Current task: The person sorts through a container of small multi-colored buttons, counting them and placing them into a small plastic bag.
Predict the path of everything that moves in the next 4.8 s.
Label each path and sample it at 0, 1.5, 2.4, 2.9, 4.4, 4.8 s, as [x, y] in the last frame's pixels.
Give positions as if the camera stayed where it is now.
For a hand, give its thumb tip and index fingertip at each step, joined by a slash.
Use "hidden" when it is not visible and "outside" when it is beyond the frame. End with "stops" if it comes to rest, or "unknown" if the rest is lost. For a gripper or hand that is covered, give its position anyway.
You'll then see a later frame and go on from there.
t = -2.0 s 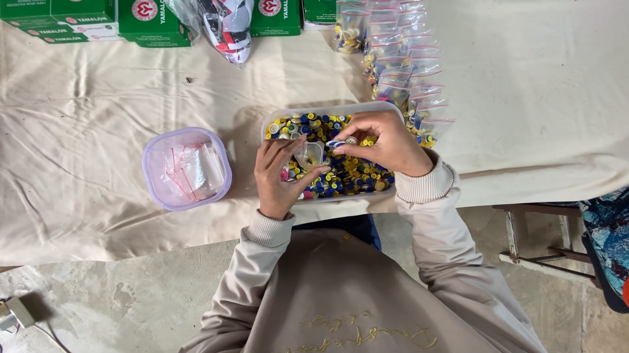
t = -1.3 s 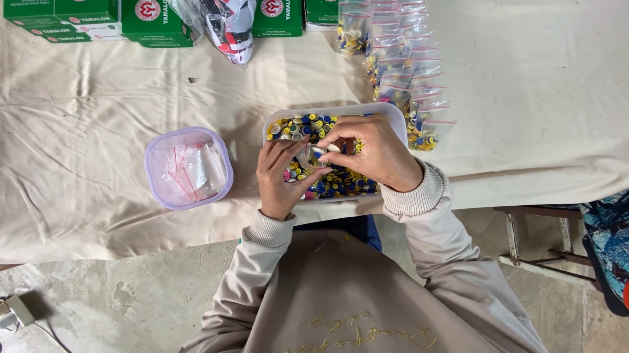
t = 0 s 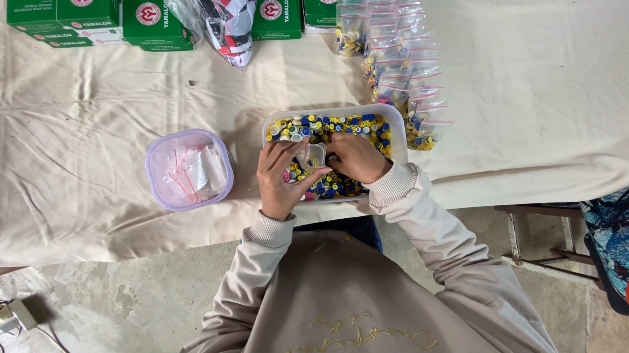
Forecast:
right hand: [329, 157]/[326, 154] [315, 149]/[314, 136] [328, 161]/[333, 158] [323, 156]/[320, 142] [334, 164]/[334, 164] [337, 154]/[339, 147]

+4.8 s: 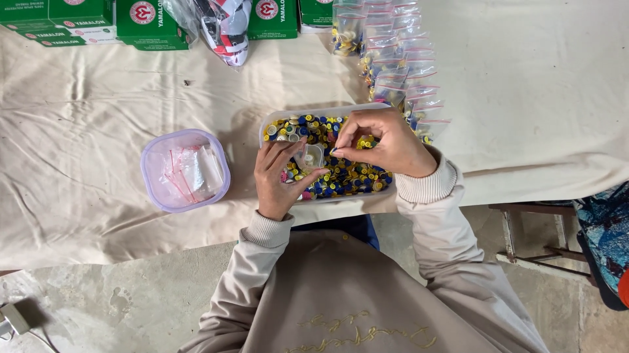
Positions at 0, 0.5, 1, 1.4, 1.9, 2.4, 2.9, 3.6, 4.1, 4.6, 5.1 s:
small clear zip bag: [311, 157] [308, 156] [336, 134] [344, 105] [354, 45] [350, 34] [348, 39] stops
small clear zip bag: hidden hidden hidden hidden hidden hidden hidden [181, 155] [160, 166] [310, 157] [314, 143]
left hand: [323, 165]/[304, 142] [320, 158]/[306, 143] [349, 145]/[350, 139] [350, 95]/[360, 91] [327, 67]/[318, 32] [198, 90]/[206, 81] [181, 166]/[167, 153] [156, 158]/[153, 164] [147, 160]/[128, 150] [300, 176]/[285, 152] [309, 168]/[306, 167]
right hand: [335, 153]/[337, 147] [307, 170]/[319, 147] [340, 121]/[337, 114] [351, 95]/[355, 80] [358, 25]/[359, 25] [355, 18]/[357, 20] [351, 22]/[353, 19] [365, 83]/[368, 71] [361, 169]/[360, 161] [311, 183]/[318, 147] [331, 148]/[370, 113]

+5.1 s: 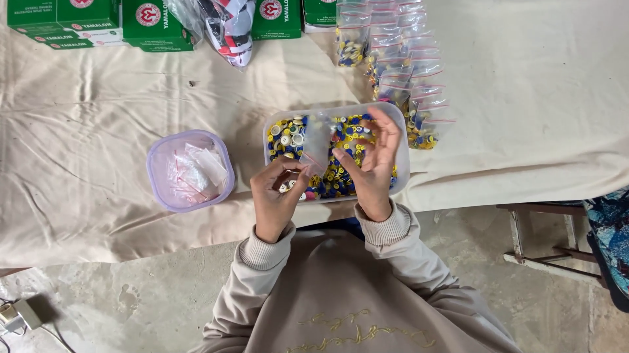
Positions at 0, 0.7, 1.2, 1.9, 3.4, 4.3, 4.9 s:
small clear zip bag: [316, 145] [314, 166] [317, 176] [318, 182] [322, 168] [337, 167] [288, 155]
left hand: [311, 170]/[308, 168] [315, 172]/[316, 176] [314, 175]/[310, 181] [313, 176]/[309, 181] [296, 173]/[297, 169] [341, 169]/[343, 165] [307, 160]/[281, 138]
right hand: [333, 149]/[372, 115] [327, 172]/[329, 163] [320, 182]/[324, 158] [324, 176]/[325, 165] [341, 174]/[345, 161] [336, 166]/[340, 162] [323, 173]/[321, 160]

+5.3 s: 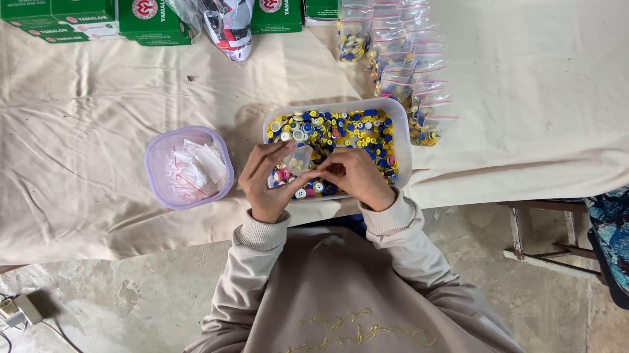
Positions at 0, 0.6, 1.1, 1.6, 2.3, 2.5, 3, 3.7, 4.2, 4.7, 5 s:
small clear zip bag: [298, 160] [314, 166] [313, 165] [313, 159] [319, 163] [322, 162] [320, 164] [321, 162] [322, 163] [320, 162] [317, 163]
left hand: [319, 167]/[292, 143] [327, 171]/[312, 151] [325, 168]/[315, 151] [324, 165]/[308, 143] [334, 172]/[314, 146] stops
right hand: [319, 169]/[320, 166] [326, 164]/[324, 158] [320, 166]/[323, 162] [344, 156]/[335, 146] [350, 165]/[348, 160] [341, 162]/[339, 152] [324, 158]/[326, 152] [363, 170]/[361, 165] [359, 156]/[354, 151] [332, 159]/[327, 149] [319, 161]/[318, 150]

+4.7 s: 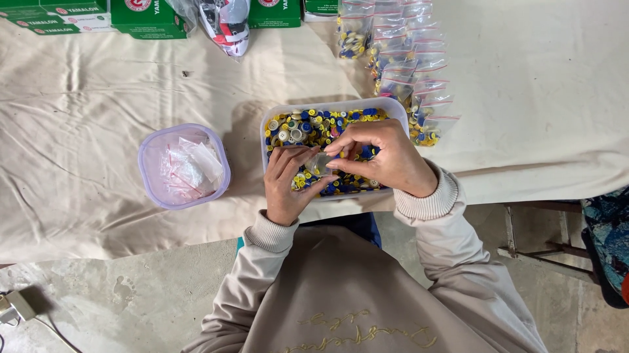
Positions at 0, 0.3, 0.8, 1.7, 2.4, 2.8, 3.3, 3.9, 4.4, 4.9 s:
right hand: [332, 161]/[327, 151] [319, 163]/[318, 152] [328, 159]/[320, 143] [355, 171]/[354, 166] [322, 166]/[322, 161] [329, 161]/[329, 162] [352, 158]/[347, 154] [350, 163]/[347, 160] [326, 163]/[325, 150] [323, 163]/[321, 151]

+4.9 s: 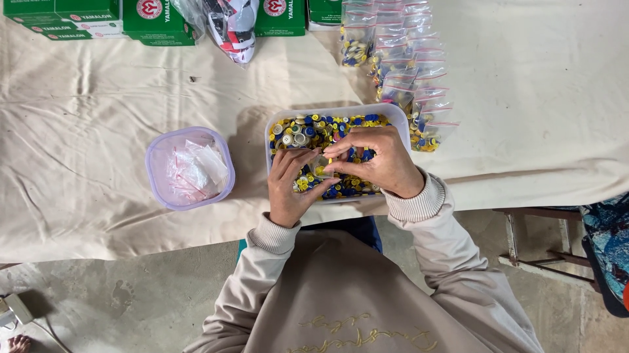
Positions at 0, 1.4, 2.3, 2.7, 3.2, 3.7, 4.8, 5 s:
small clear zip bag: [321, 167] [317, 162] [321, 164] [301, 156] [299, 157] [320, 164] [311, 161] [312, 162]
left hand: [335, 175]/[319, 150] [332, 172]/[313, 148] [336, 174]/[318, 149] [318, 167]/[295, 142] [316, 166]/[293, 142] [332, 172]/[316, 148] [326, 170]/[307, 145] [327, 169]/[308, 145]
right hand: [326, 165]/[324, 152] [342, 160]/[341, 152] [335, 153]/[336, 142] [317, 168]/[316, 153] [314, 169]/[317, 166] [333, 163]/[333, 148] [320, 172]/[322, 163] [319, 173]/[317, 170]

